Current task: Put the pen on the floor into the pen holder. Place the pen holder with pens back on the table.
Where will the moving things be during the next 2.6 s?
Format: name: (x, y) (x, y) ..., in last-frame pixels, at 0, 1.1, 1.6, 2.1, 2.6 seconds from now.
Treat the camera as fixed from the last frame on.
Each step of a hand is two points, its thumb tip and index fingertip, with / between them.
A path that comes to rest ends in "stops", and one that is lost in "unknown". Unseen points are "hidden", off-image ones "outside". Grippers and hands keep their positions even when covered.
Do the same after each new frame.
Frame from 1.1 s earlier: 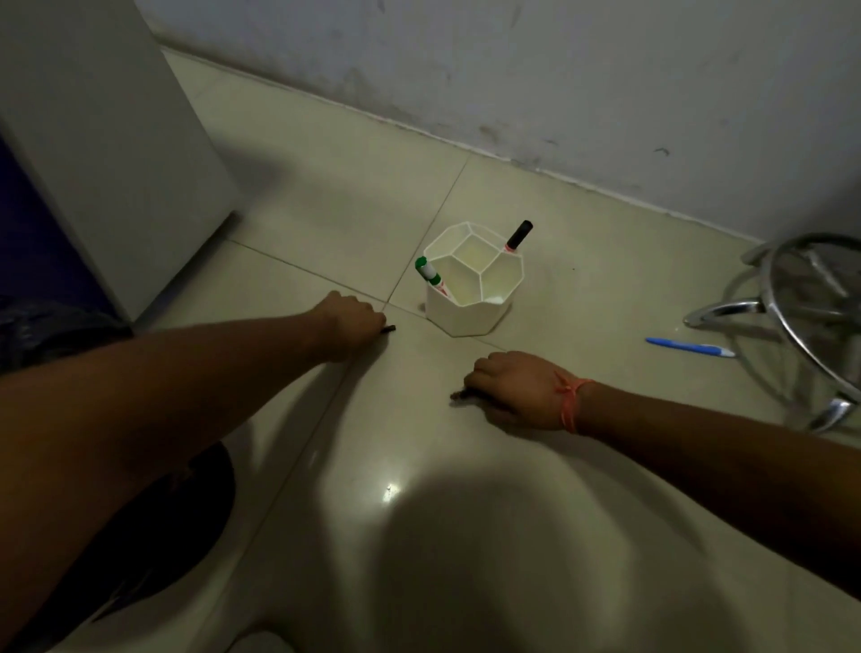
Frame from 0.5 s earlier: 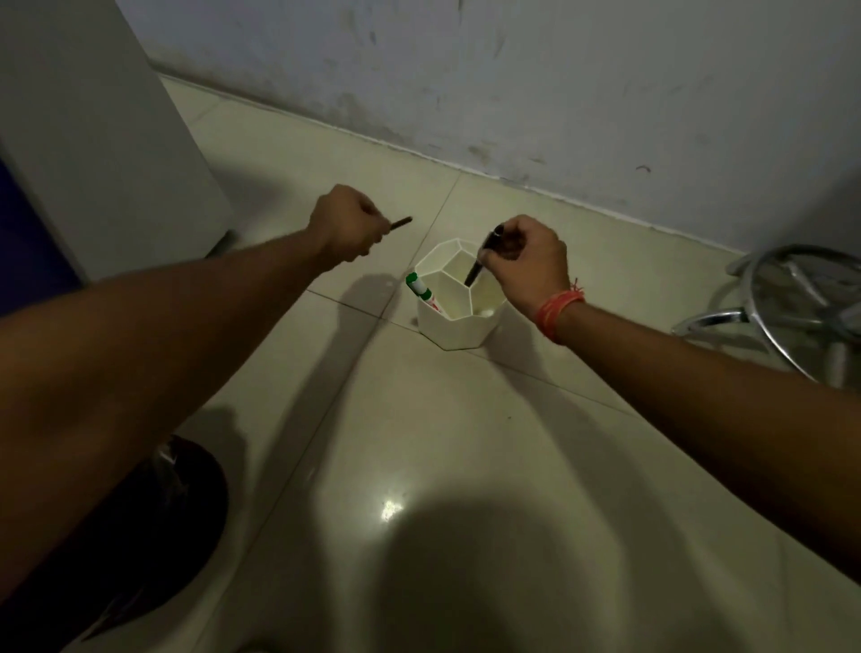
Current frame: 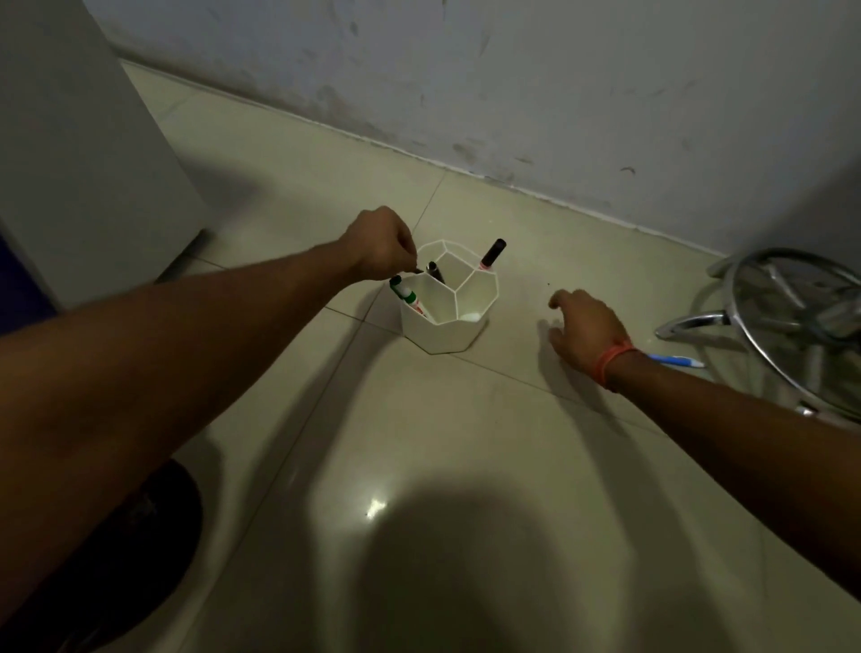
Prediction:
white pen holder: (448, 298) (448, 298) (448, 298) (439, 285) outside
slim black pen: (417, 269) (400, 264) (400, 264) (410, 245) outside
thick black pen: (439, 276) (439, 276) (439, 276) (437, 262) outside
blue pen: (666, 359) (491, 279) (480, 292) (471, 297) outside
left hand: (409, 261)/(410, 254) (397, 203)/(371, 247) (368, 213)/(349, 239) (347, 294)/(349, 275) outside
right hand: (559, 326)/(556, 306) (512, 267)/(518, 258) (436, 350)/(452, 281) (422, 321)/(442, 285) outside

